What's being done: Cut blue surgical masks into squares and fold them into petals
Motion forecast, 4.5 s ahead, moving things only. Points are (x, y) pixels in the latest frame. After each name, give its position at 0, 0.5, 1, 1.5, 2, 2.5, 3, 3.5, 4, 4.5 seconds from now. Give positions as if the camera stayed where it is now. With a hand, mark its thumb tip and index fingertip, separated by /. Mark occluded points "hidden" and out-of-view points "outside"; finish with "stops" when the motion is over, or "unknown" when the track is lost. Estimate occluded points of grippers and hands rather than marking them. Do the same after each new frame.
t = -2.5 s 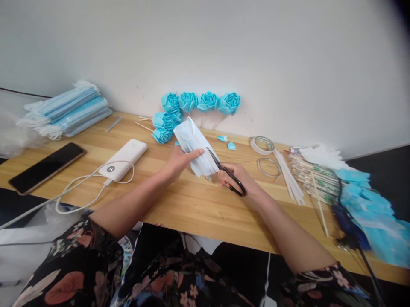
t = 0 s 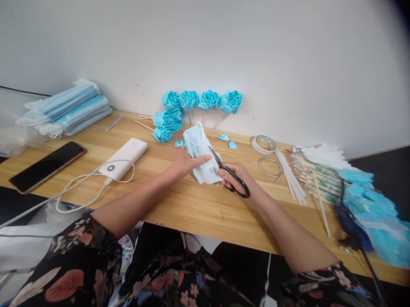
light blue surgical mask: (201, 153) (201, 153) (201, 152) (201, 155) (205, 161) stops
left hand: (212, 157)/(207, 153) (213, 156)/(208, 150) (212, 154)/(208, 149) (208, 149)/(204, 142) (212, 155)/(208, 149) (212, 156)/(208, 149) (213, 155)/(209, 149) (209, 149)/(206, 146) (207, 148)/(203, 146) (206, 147)/(203, 147)

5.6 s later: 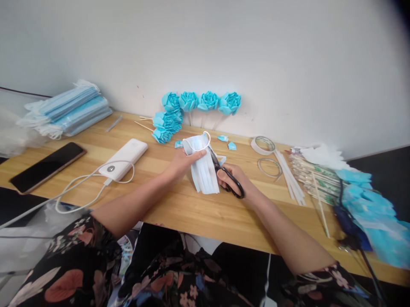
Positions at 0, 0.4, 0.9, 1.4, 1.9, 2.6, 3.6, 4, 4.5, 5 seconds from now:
light blue surgical mask: (202, 165) (201, 164) (199, 164) (196, 164) (193, 165) (200, 170) (207, 168) stops
left hand: (208, 151)/(204, 148) (206, 148)/(205, 148) (197, 140)/(199, 147) (192, 138)/(191, 136) (185, 136)/(185, 139) (193, 142)/(196, 140) (214, 156)/(209, 155) (213, 157)/(211, 155) (210, 151)/(206, 150) (210, 152)/(208, 151)
right hand: (215, 170)/(220, 178) (212, 170)/(220, 181) (210, 172)/(214, 178) (207, 175)/(210, 179) (207, 178)/(212, 183) (212, 177)/(222, 185) (220, 169)/(222, 181) (219, 167)/(225, 182) stops

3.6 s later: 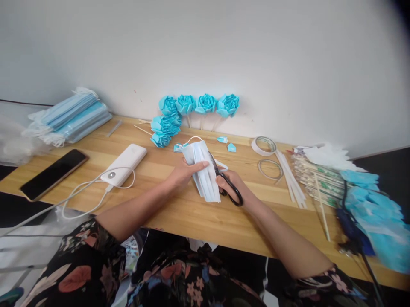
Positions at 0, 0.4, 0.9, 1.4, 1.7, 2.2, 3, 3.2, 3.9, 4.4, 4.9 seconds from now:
left hand: (210, 162)/(207, 159) (210, 163)/(209, 160) (206, 157)/(203, 155) (206, 158)/(206, 157) (206, 159)/(205, 156) (204, 156)/(205, 154) (201, 153)/(200, 155) (201, 153)/(200, 155) (204, 156)/(202, 157) (208, 160)/(205, 162) (208, 161)/(205, 162)
right hand: (215, 177)/(220, 186) (215, 174)/(223, 187) (211, 177)/(223, 187) (212, 176)/(223, 187) (213, 176)/(224, 187) (209, 177)/(224, 187) (206, 179)/(222, 190) (206, 179)/(222, 189) (211, 179)/(217, 188) stops

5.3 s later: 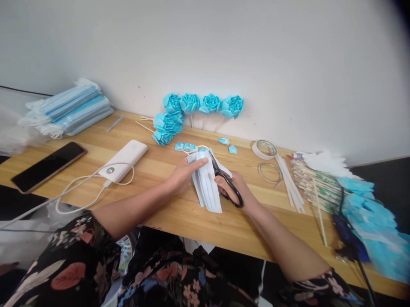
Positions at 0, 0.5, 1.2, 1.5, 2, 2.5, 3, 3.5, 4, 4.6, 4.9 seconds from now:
light blue surgical mask: (206, 181) (202, 180) (204, 181) (207, 178) (197, 177) (191, 169) (194, 180) (194, 184) (195, 181) (194, 187) (193, 183)
black scissors: (224, 178) (221, 180) (222, 180) (225, 178) (228, 178) (249, 182) (237, 181) stops
left hand: (210, 158)/(207, 161) (207, 155)/(203, 159) (208, 155)/(205, 158) (211, 159)/(209, 157) (205, 152)/(200, 154) (199, 145)/(197, 144) (210, 162)/(203, 162) (212, 167)/(204, 165) (209, 162)/(200, 162) (213, 172)/(206, 169) (211, 171)/(205, 167)
right hand: (213, 176)/(221, 186) (209, 179)/(220, 187) (210, 177)/(220, 186) (212, 176)/(222, 184) (220, 178)/(208, 181) (242, 189)/(225, 179) (225, 186)/(221, 183) (223, 186)/(219, 183) (225, 188)/(221, 186) (221, 188)/(217, 184) (221, 187)/(216, 183)

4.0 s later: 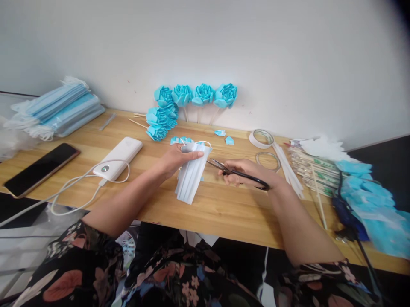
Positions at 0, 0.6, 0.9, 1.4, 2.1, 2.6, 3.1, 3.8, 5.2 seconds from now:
light blue surgical mask: (192, 173) (191, 180) (190, 176) (191, 176) (190, 180) (188, 181) (190, 176) (188, 174) (189, 179)
left hand: (204, 153)/(196, 154) (209, 163)/(202, 161) (207, 162)/(201, 159) (207, 159)/(201, 159) (207, 165)/(203, 164) (208, 166)/(199, 167) (203, 162)/(199, 160) (202, 159)/(198, 158) (203, 165)/(199, 165)
right hand: (222, 178)/(218, 177) (218, 178)/(215, 175) (218, 177)/(214, 175) (220, 177)/(214, 175) (216, 179)/(214, 178) (216, 181)/(215, 180) (217, 178)/(215, 177) (216, 178)/(215, 175) (214, 182)/(212, 175)

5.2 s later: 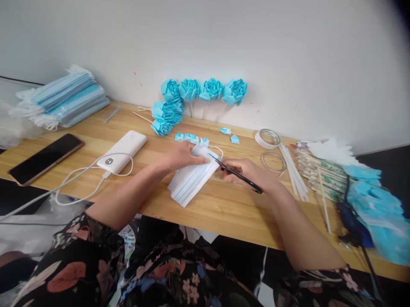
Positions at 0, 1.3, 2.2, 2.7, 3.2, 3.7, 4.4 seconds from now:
left hand: (209, 162)/(204, 162) (209, 161)/(205, 160) (210, 155)/(204, 158) (213, 162)/(209, 163) (214, 162)/(209, 165) (213, 159)/(207, 164) (209, 152)/(203, 160)
right hand: (220, 180)/(216, 173) (216, 178)/(216, 175) (218, 177)/(216, 172) (217, 181)/(219, 176) (214, 177)/(217, 177) (213, 175)/(221, 178) (217, 175)/(226, 174)

